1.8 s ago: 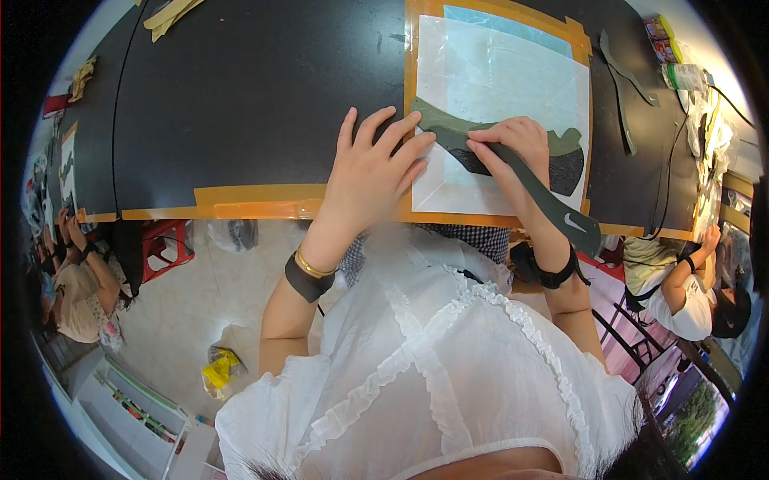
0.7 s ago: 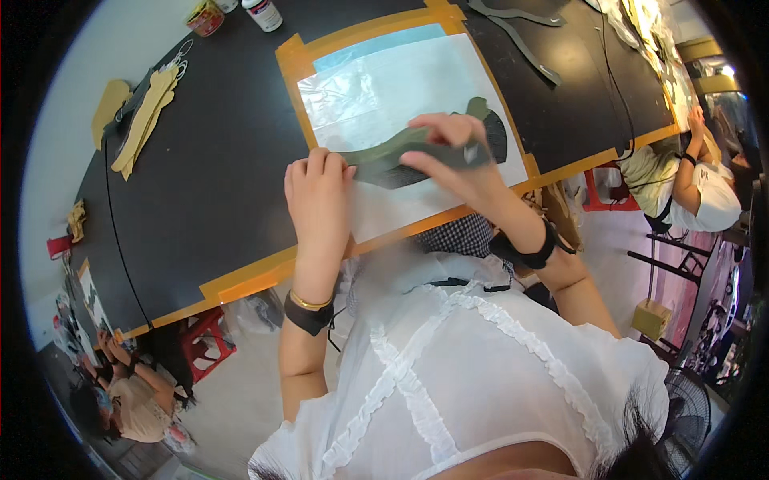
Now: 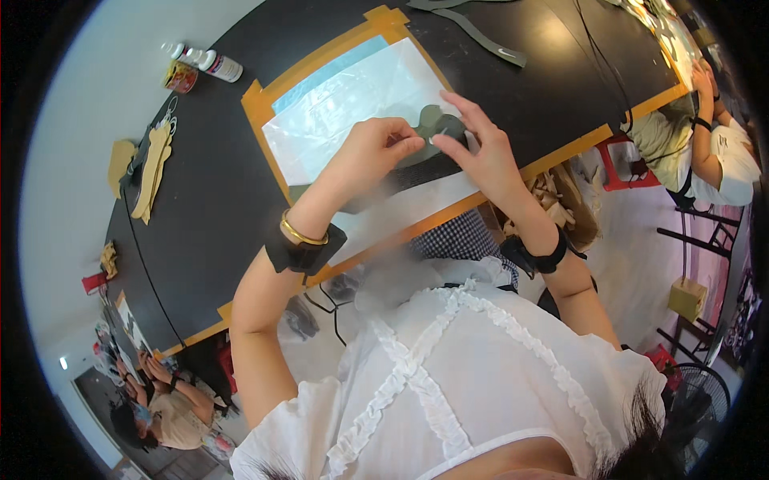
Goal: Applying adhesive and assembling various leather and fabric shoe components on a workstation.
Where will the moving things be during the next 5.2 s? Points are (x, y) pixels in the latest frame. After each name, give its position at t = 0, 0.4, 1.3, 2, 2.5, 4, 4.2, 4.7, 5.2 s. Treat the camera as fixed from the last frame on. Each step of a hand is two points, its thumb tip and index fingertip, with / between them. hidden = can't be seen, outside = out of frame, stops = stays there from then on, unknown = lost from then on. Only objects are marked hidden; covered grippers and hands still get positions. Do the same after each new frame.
dark green swoosh strip: (408, 157) (401, 158) (411, 158) (421, 153) (410, 159) (356, 184) (356, 187) (213, 219) hidden
olive and black mesh shoe panel: (411, 174) (411, 174) (411, 174) (411, 174) (411, 174) (357, 199) (356, 204) (210, 216) (139, 252)
left hand: (417, 146)/(411, 144) (412, 140)/(405, 148) (418, 146)/(406, 148) (421, 147)/(407, 147) (404, 159)/(405, 148) (298, 218)/(292, 192) (291, 206)/(282, 192) (176, 260)/(167, 249) (205, 217)/(192, 193)
right hand: (439, 137)/(444, 95) (475, 138)/(472, 109) (474, 147)/(466, 128) (454, 148)/(446, 128) (451, 147)/(441, 125) (427, 160)/(420, 150) (433, 144)/(424, 137) (530, 123)/(523, 113) (542, 134)/(541, 125)

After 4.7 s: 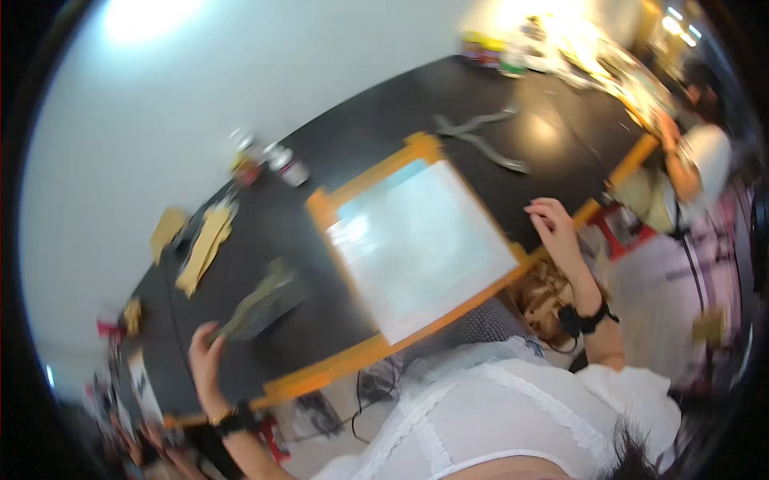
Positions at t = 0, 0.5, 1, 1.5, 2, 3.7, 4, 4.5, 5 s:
olive and black mesh shoe panel: (267, 302) (191, 317) (191, 317) (191, 317) (191, 317) hidden hidden hidden hidden
dark green swoosh strip: (485, 149) (485, 149) (485, 149) (485, 149) (481, 157) (468, 288) (454, 294) (472, 296) (464, 294)
dark green swoosh strip: (478, 120) (478, 120) (478, 120) (478, 120) (459, 137) (490, 270) (468, 256) (480, 272) (465, 278)
left hand: (222, 336)/(214, 324) (262, 302)/(251, 278) (510, 219)/(512, 204) (482, 262)/(477, 260) (391, 314)/(387, 314) (443, 266)/(443, 263) (422, 272)/(420, 269) (476, 278)/(476, 272) (450, 267)/(438, 256)
right hand: (535, 217)/(529, 210) (545, 223)/(544, 217) (516, 208)/(506, 215) (490, 231)/(480, 214) (468, 155)/(461, 130) (534, 289)/(523, 286) (567, 261)/(562, 235) (502, 293)/(481, 276) (490, 293)/(485, 306)

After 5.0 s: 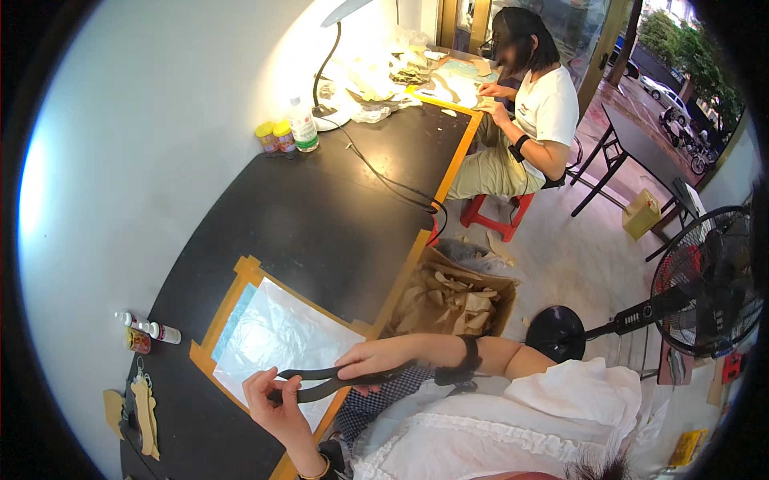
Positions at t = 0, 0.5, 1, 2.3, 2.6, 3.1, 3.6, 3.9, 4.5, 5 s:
dark green swoosh strip: (327, 388) (328, 372) (306, 352) (314, 313) stops
dark green swoosh strip: (322, 373) (324, 363) (304, 336) (306, 293) stops
olive and black mesh shoe panel: hidden hidden hidden hidden hidden (393, 166) (434, 154) (423, 156) (271, 395) (306, 412)
tan backing paper: hidden hidden hidden hidden (407, 159) (407, 159) (436, 149) (425, 149) (262, 366) (306, 378)
left hand: (294, 377)/(275, 374) (310, 374)/(297, 350) (256, 363)/(264, 345) (291, 379)/(248, 360) (289, 403)/(270, 388) (285, 411)/(277, 400) (291, 400)/(288, 392) (290, 401)/(286, 393) (256, 396)/(250, 382) (300, 387)/(304, 385)
right hand: (342, 380)/(350, 389) (336, 378)/(341, 383) (350, 322)/(347, 324) (364, 273)/(355, 234) (373, 283)/(360, 257) (378, 263)/(370, 250) (478, 157)/(489, 138) (466, 163)/(474, 149) (357, 369)/(330, 330) (353, 360)/(338, 349)

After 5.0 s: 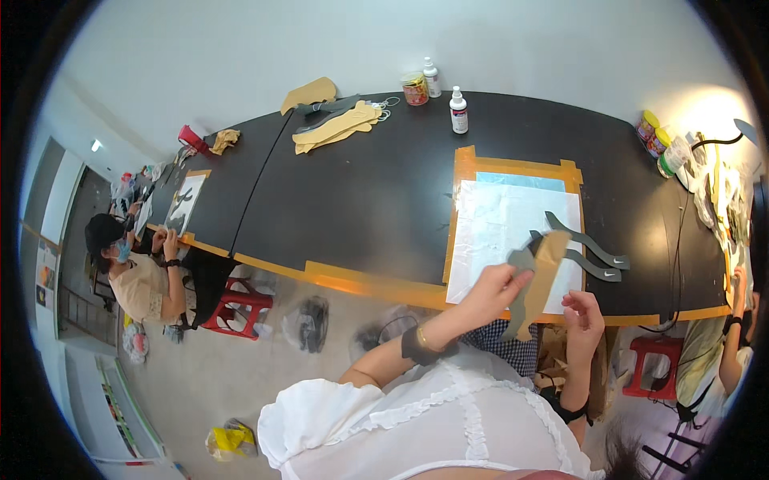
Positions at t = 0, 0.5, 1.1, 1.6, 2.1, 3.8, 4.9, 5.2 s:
olive and black mesh shoe panel: (519, 294) (566, 298) (549, 297) (541, 287) (530, 272) (436, 204) (557, 247) (553, 242)
tan backing paper: (543, 278) (551, 318) (547, 316) (543, 310) (540, 300) (464, 235) (560, 308) (562, 307)
left hand: (523, 274)/(519, 275) (541, 297)/(544, 290) (528, 259)/(536, 270) (510, 242)/(520, 253) (494, 226)/(511, 230) (398, 171)/(412, 165) (510, 221)/(526, 215) (504, 212)/(522, 205)
right hand: (562, 311)/(570, 294) (561, 300)/(572, 304) (555, 297)/(565, 316) (547, 300)/(562, 321) (542, 302)/(557, 324) (581, 384)/(582, 379) (570, 312)/(574, 302) (578, 317)/(573, 312)

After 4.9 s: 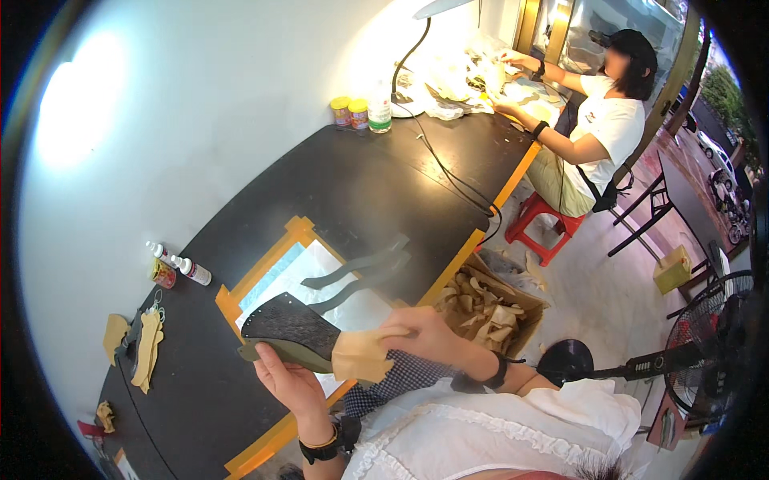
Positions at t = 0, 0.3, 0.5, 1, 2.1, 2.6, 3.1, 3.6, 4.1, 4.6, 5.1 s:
olive and black mesh shoe panel: (298, 336) (294, 334) (296, 332) (287, 334) (199, 379) (329, 340) stops
tan backing paper: (363, 356) (362, 354) (364, 352) (369, 353) (429, 274) (507, 310) (499, 318) (485, 325) hidden hidden hidden
left hand: (258, 349)/(265, 331) (250, 347)/(257, 327) (252, 346)/(259, 326) (254, 346)/(265, 331) (150, 389)/(155, 377) (345, 319)/(329, 313) (337, 307)/(326, 282) (332, 303)/(329, 292) (295, 306)/(292, 295) (312, 300)/(306, 293) (322, 312)/(315, 303)
right hand: (381, 342)/(379, 330) (392, 338)/(388, 335) (405, 321)/(398, 328) (406, 324)/(398, 325) (487, 273)/(480, 270) (526, 321)/(522, 318) (508, 332)/(508, 330) (498, 330)/(504, 315) (490, 303)/(491, 303) (487, 305)/(485, 298) (432, 326)/(422, 322)

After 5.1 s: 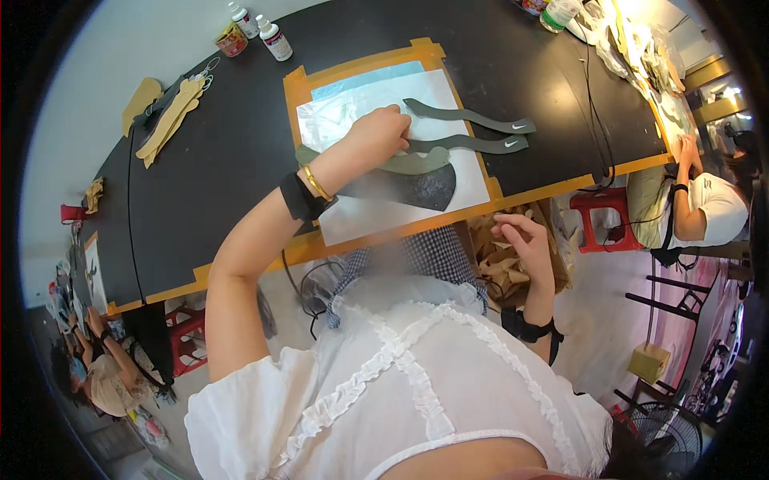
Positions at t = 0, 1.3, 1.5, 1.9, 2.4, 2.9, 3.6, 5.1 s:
dark green swoosh strip: (463, 142) (480, 217) (495, 222) (496, 230) (465, 186) (451, 172) (450, 167) (442, 185)
olive and black mesh shoe panel: (396, 178) (384, 177) (385, 179) (402, 181) (367, 189) (370, 193) stops
left hand: (401, 144)/(398, 132) (312, 175)/(321, 163) (313, 189)/(319, 175) (329, 197)/(335, 185) (296, 220)/(304, 198) (309, 217)/(312, 200) (313, 219)/(317, 198) (320, 221)/(327, 197)
right hand: (502, 228)/(495, 217) (481, 203)/(466, 206) (490, 211)/(480, 202) (476, 212)/(468, 198) (387, 190)/(381, 182) (362, 186)/(358, 181) stops

